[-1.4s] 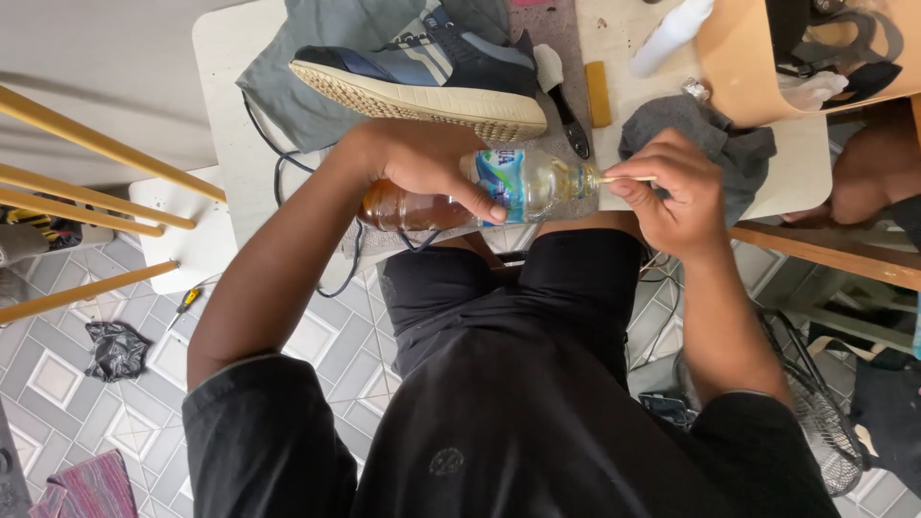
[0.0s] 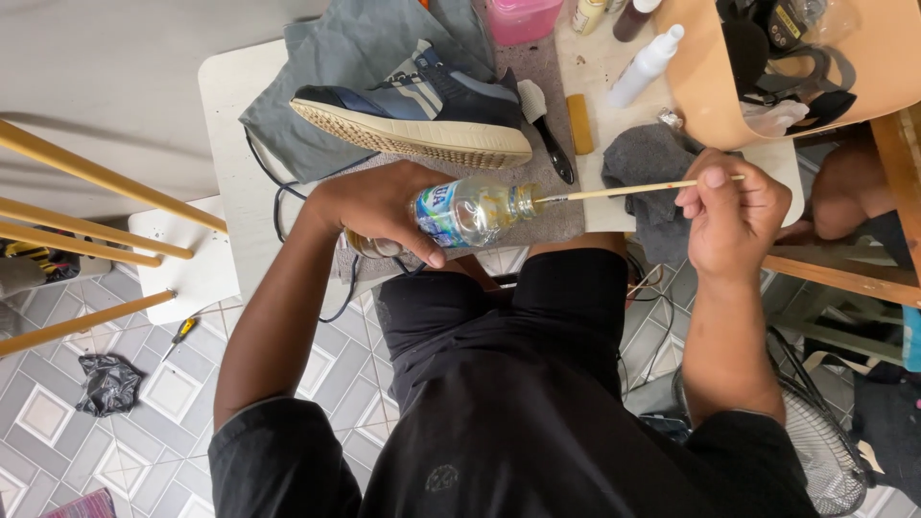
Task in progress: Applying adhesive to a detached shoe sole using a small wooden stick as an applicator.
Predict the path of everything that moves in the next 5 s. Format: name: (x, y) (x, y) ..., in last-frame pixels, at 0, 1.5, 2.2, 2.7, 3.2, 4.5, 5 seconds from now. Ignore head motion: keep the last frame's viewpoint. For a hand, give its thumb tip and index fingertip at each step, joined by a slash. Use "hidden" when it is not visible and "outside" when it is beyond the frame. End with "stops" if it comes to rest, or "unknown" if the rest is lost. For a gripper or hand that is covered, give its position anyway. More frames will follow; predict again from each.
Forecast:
clear plastic Aqua bottle of amber glue: (443, 214) (516, 209) (545, 225) (534, 224) (537, 225) (559, 231) (582, 223)
thin wooden-handled brush: (626, 190) (674, 165) (700, 220) (708, 228) (713, 226) (713, 224) (879, 188)
left hand: (441, 266)/(474, 212) (525, 264)/(538, 181) (558, 278)/(566, 200) (545, 277)/(554, 194) (552, 279)/(555, 202) (574, 282)/(576, 203) (591, 280)/(596, 202)
right hand: (710, 167)/(685, 201) (774, 168)/(730, 200) (792, 237)/(762, 248) (778, 248)/(779, 233) (799, 252)/(807, 236) (812, 243)/(819, 244) unknown

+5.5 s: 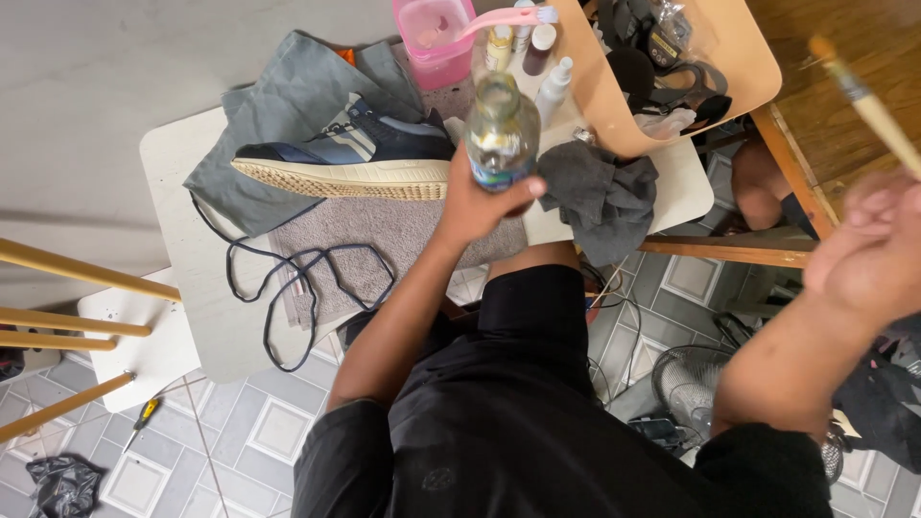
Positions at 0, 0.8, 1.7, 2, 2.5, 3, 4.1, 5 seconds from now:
clear plastic Aqua bottle of amber glue: (501, 141) (499, 56) (501, 54) (499, 90) stops
thin wooden-handled brush: (878, 118) (751, 219) (732, 219) (734, 221) (671, 234) (592, 227) (429, 175) (426, 161)
left hand: (539, 187)/(505, 118) (546, 69)/(487, 24) (535, 86)/(475, 30) (528, 110)/(474, 65) (372, 138)/(365, 116) (394, 188)/(390, 182) (384, 184)/(388, 186) (383, 184)/(390, 185)
right hand: (913, 187)/(879, 214) (786, 256)/(775, 251) (766, 258)/(761, 249) (768, 259)/(760, 253) (715, 248)/(714, 246) (645, 219)/(638, 218) (438, 175)/(446, 169) (431, 153)/(449, 146)

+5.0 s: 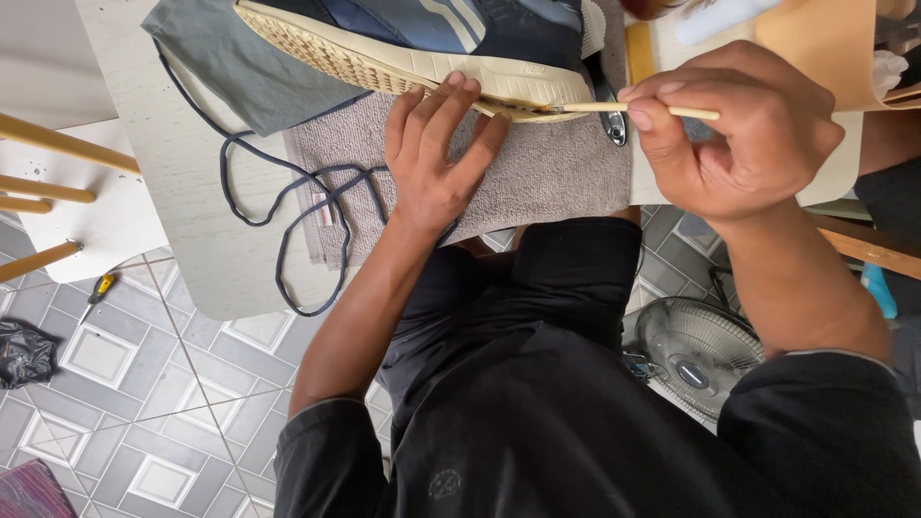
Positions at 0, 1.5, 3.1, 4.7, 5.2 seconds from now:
clear plastic Aqua bottle of amber glue: (651, 4) (651, 4) (651, 4) hidden outside
thin wooden-handled brush: (619, 108) (531, 96) (801, 35) hidden hidden
left hand: (487, 106)/(501, 112) (498, 104)/(501, 108) (509, 102)/(501, 101) unknown
right hand: (640, 100)/(671, 91) (531, 87)/(550, 79) (897, 11)/(814, 57) unknown

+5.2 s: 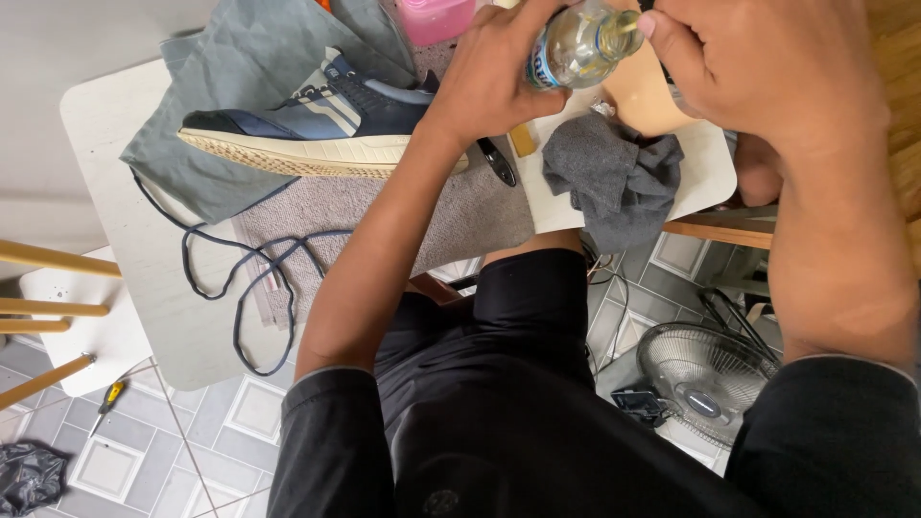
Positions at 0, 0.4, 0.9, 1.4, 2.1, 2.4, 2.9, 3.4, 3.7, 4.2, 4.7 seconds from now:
clear plastic Aqua bottle of amber glue: (564, 55) (590, 87) (552, 147) (538, 172) (524, 175) (523, 156) (521, 115) outside outside (543, 21) (531, 48)
thin wooden-handled brush: hidden hidden (674, 102) (753, 63) (802, 75) (795, 55) (798, 57) (893, 36) (822, 79) (761, 133) (671, 159)
left hand: (563, 91)/(574, 3) (582, 123)/(655, 22) (576, 185)/(614, 128) (536, 209)/(615, 132) (516, 213)/(581, 123) (519, 195)/(571, 96) (521, 149)/(559, 34) (577, 17)/outside (575, 19)/outside (578, 44)/outside (416, 165)/(412, 151)

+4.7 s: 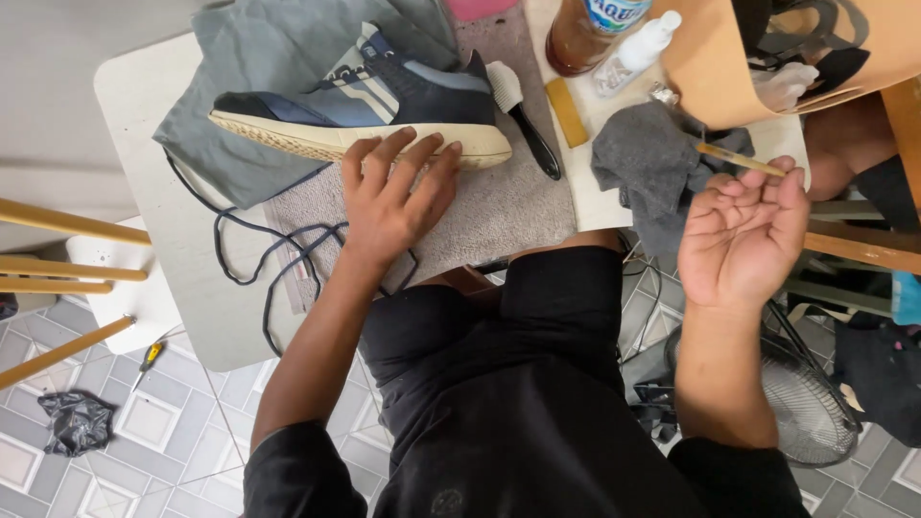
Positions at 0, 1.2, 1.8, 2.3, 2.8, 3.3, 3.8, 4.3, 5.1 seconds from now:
thin wooden-handled brush: (743, 160) (598, 158) (580, 154) (554, 146) (535, 139) (496, 138) (500, 143) (534, 141) (567, 133)
left hand: (456, 159)/(453, 145) (419, 168)/(461, 170) (421, 165)/(461, 169) (421, 163)/(461, 167) stops
right hand: (795, 181)/(782, 169) (682, 156)/(673, 157) (651, 155)/(648, 148) (615, 146)/(613, 138) (593, 134)/(593, 124) (550, 134)/(550, 121) (548, 145)/(550, 128) (578, 141)/(580, 126) (627, 125)/(624, 114)

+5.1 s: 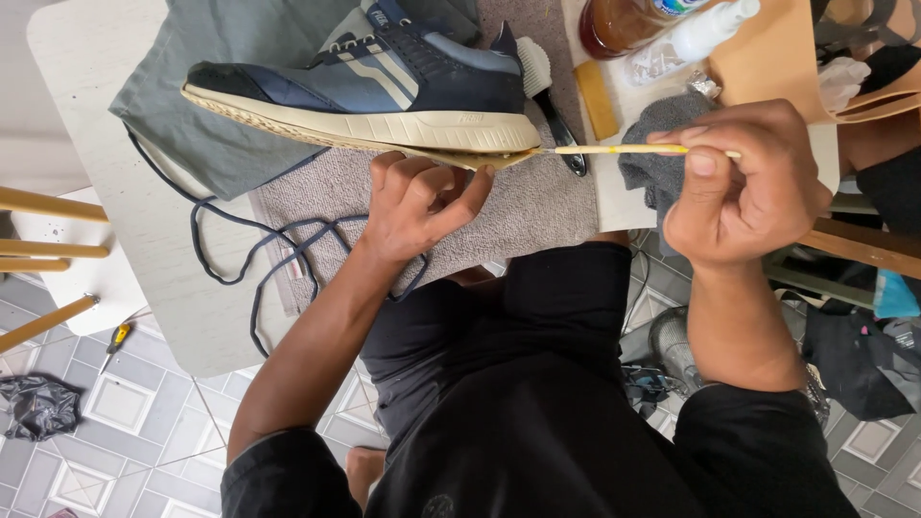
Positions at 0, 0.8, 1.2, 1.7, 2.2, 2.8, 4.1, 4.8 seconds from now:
thin wooden-handled brush: (630, 148) (542, 160) (454, 154) (452, 148) (471, 144) (489, 135) (458, 133) (470, 135)
blue sneaker with cream sole: (373, 92) (369, 92) (364, 93) (351, 97) stops
left hand: (449, 158)/(488, 171) (467, 160)/(487, 169) (467, 167)/(482, 164) (336, 126)/(218, 131) (360, 132)/(241, 74) (362, 136)/(230, 68) (363, 135)/(243, 69) (402, 145)/(399, 130)
right hand: (712, 150)/(696, 130) (605, 161)/(593, 147) (492, 160)/(479, 127) (492, 151)/(482, 126) (456, 154)/(464, 119) (432, 143)/(429, 137) (403, 143)/(394, 132) (416, 146)/(407, 127)

